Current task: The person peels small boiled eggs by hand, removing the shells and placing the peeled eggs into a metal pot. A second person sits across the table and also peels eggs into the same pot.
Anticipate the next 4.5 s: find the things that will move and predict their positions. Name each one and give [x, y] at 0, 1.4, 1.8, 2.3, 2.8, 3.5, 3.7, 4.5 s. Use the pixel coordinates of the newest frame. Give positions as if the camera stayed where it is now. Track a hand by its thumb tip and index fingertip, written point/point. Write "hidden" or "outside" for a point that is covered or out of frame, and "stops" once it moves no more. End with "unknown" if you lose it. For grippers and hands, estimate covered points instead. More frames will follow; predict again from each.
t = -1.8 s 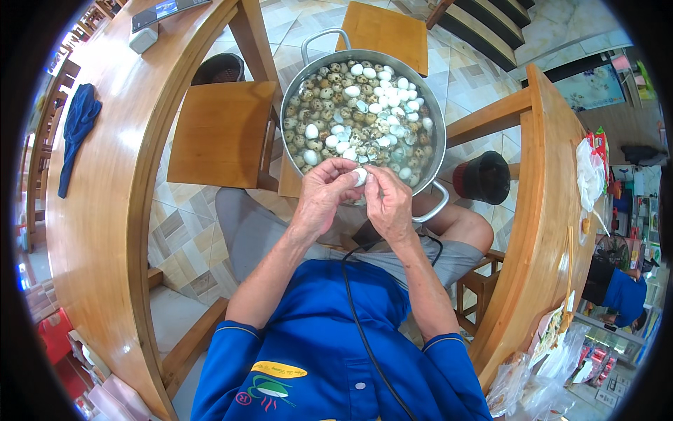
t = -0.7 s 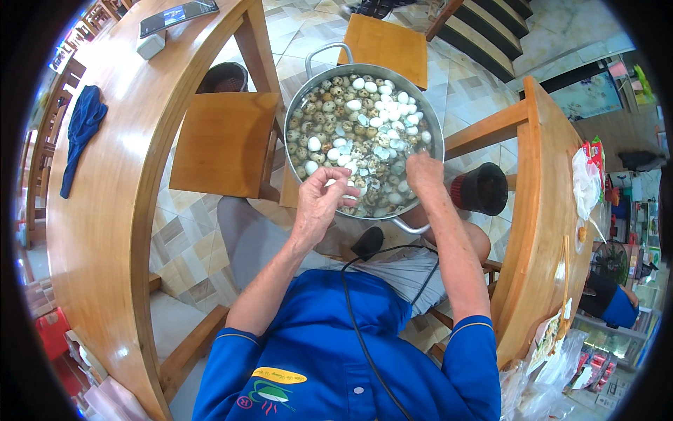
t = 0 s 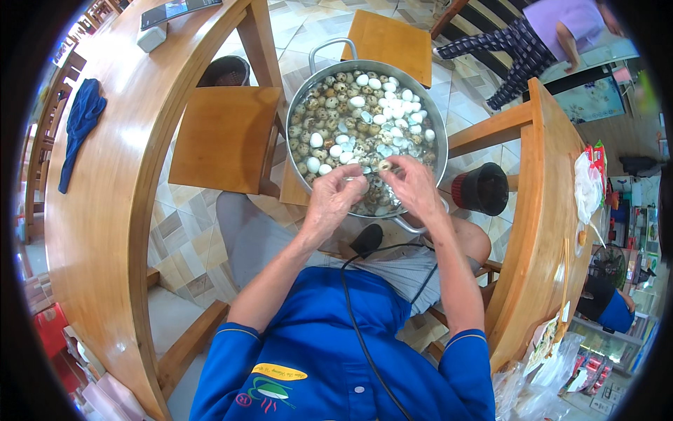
small boiled quail egg: [384, 166] [369, 177] [368, 179] [371, 193] [371, 196] [366, 185] [365, 178] [353, 177]
left hand: [360, 180]/[362, 171] [367, 178]/[375, 171] [361, 178]/[368, 176] [363, 186]/[363, 184] [365, 194]/[366, 189] [365, 189]/[366, 180] [362, 184]/[362, 175] [351, 176]/[356, 169]
right hand: [389, 175]/[390, 167] [372, 188]/[368, 169] [373, 187]/[367, 169] [370, 205]/[377, 189] [376, 205]/[381, 193] [378, 195]/[378, 193] [373, 185]/[376, 185] [364, 185]/[365, 173]

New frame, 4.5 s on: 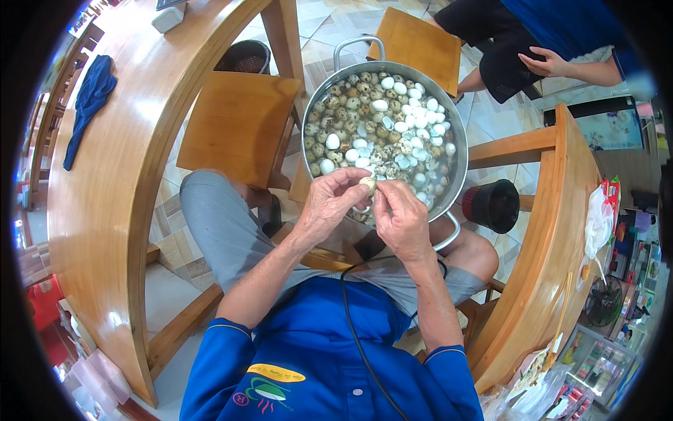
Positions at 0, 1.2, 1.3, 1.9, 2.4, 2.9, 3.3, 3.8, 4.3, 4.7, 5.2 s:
small boiled quail egg: [367, 185] [367, 188] [366, 187] [368, 192] [363, 191] [362, 188] [368, 191] [364, 190] [361, 187] [363, 198] [367, 194]
left hand: [365, 185]/[371, 177] [359, 189]/[371, 178] [358, 186]/[368, 175] [359, 189]/[366, 181] [362, 192]/[370, 179] [362, 192]/[368, 180] [372, 196]/[376, 187] [371, 191]/[376, 186] [359, 183]/[365, 177] [362, 191]/[363, 189] [364, 192]/[364, 188]
right hand: [377, 195]/[380, 184] [391, 195]/[395, 192] [393, 193]/[396, 190] [380, 187]/[379, 184] [378, 191]/[378, 190] [395, 185]/[397, 175] [383, 191]/[381, 190] [384, 195]/[382, 193] [376, 195]/[380, 182] [372, 195]/[374, 191] [375, 198]/[376, 189]

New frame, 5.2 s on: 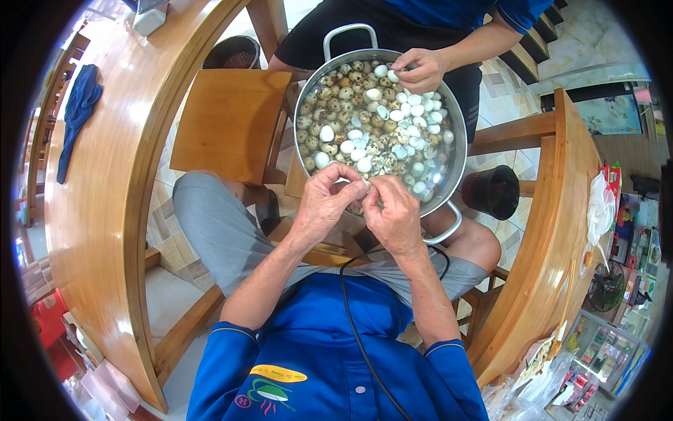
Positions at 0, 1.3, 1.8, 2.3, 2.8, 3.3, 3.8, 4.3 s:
small boiled quail egg: [364, 187] [353, 191] [358, 200] hidden hidden hidden hidden hidden
small boiled quail egg: hidden hidden hidden [409, 172] [382, 154] [381, 152] [368, 161] [370, 165]
left hand: [361, 184]/[360, 181] [356, 182]/[361, 176] [343, 167]/[341, 147] [373, 173]/[368, 162] [377, 158]/[381, 152] [375, 156]/[377, 146] [367, 167]/[366, 156] [368, 171]/[368, 161]
right hand: [373, 190]/[373, 182] [400, 177]/[400, 176] [415, 189]/[415, 185] [410, 182]/[415, 169] [388, 163]/[388, 151] [385, 161]/[385, 151] [375, 171]/[377, 168] [377, 173]/[381, 173]

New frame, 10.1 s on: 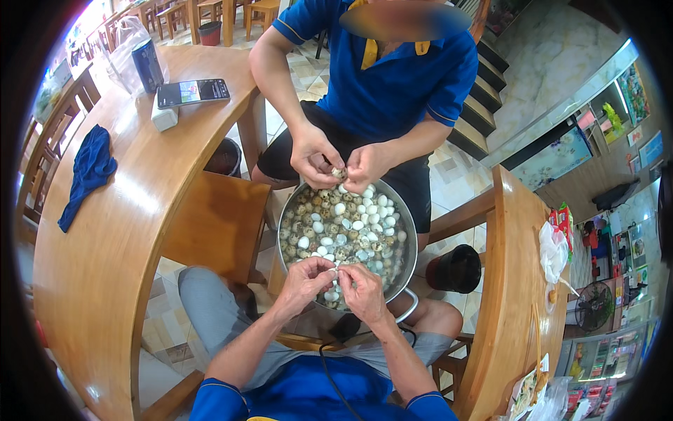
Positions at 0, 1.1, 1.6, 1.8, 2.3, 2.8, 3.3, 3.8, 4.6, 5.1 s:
right hand: [341, 272]/[340, 268] [342, 280]/[341, 271] [338, 279]/[339, 273] [339, 279]/[339, 273] [345, 280]/[345, 281] [351, 275]/[350, 273] [345, 275]/[346, 276] [354, 271]/[357, 269] [345, 278]/[344, 274] [363, 275]/[362, 273]

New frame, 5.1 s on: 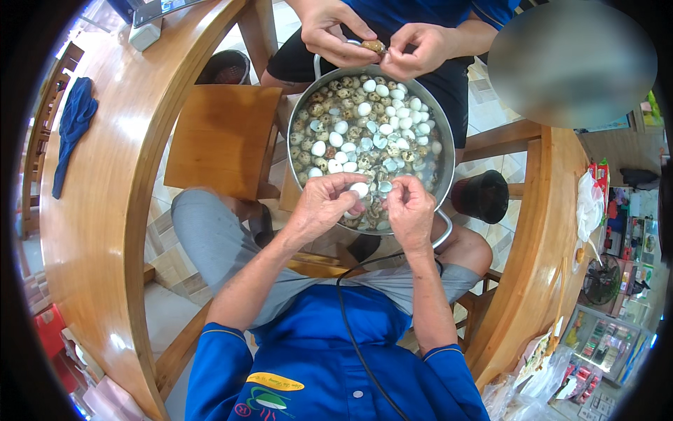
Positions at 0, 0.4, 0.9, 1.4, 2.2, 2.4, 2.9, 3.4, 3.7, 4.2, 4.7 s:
speckled quail egg: hidden hidden hidden [393, 213] [387, 218] [387, 222] [383, 229] stops
left hand: [357, 197]/[365, 180] [343, 174]/[341, 158] [368, 181]/[365, 176] [372, 181]/[371, 180] [360, 186]/[356, 183] [353, 188]/[352, 184] [358, 191]/[354, 186] [360, 192]/[356, 188] [358, 192]/[355, 188] [357, 195]/[355, 191] [360, 195]/[354, 184]
right hand: [390, 190]/[390, 187] [426, 159]/[425, 154] [408, 181]/[409, 175] [395, 213]/[393, 205] [388, 221]/[387, 215] [387, 222]/[386, 218] [384, 227]/[382, 222] [384, 226]/[380, 222] [383, 230]/[380, 223] [383, 227]/[379, 218] [384, 229]/[380, 225]

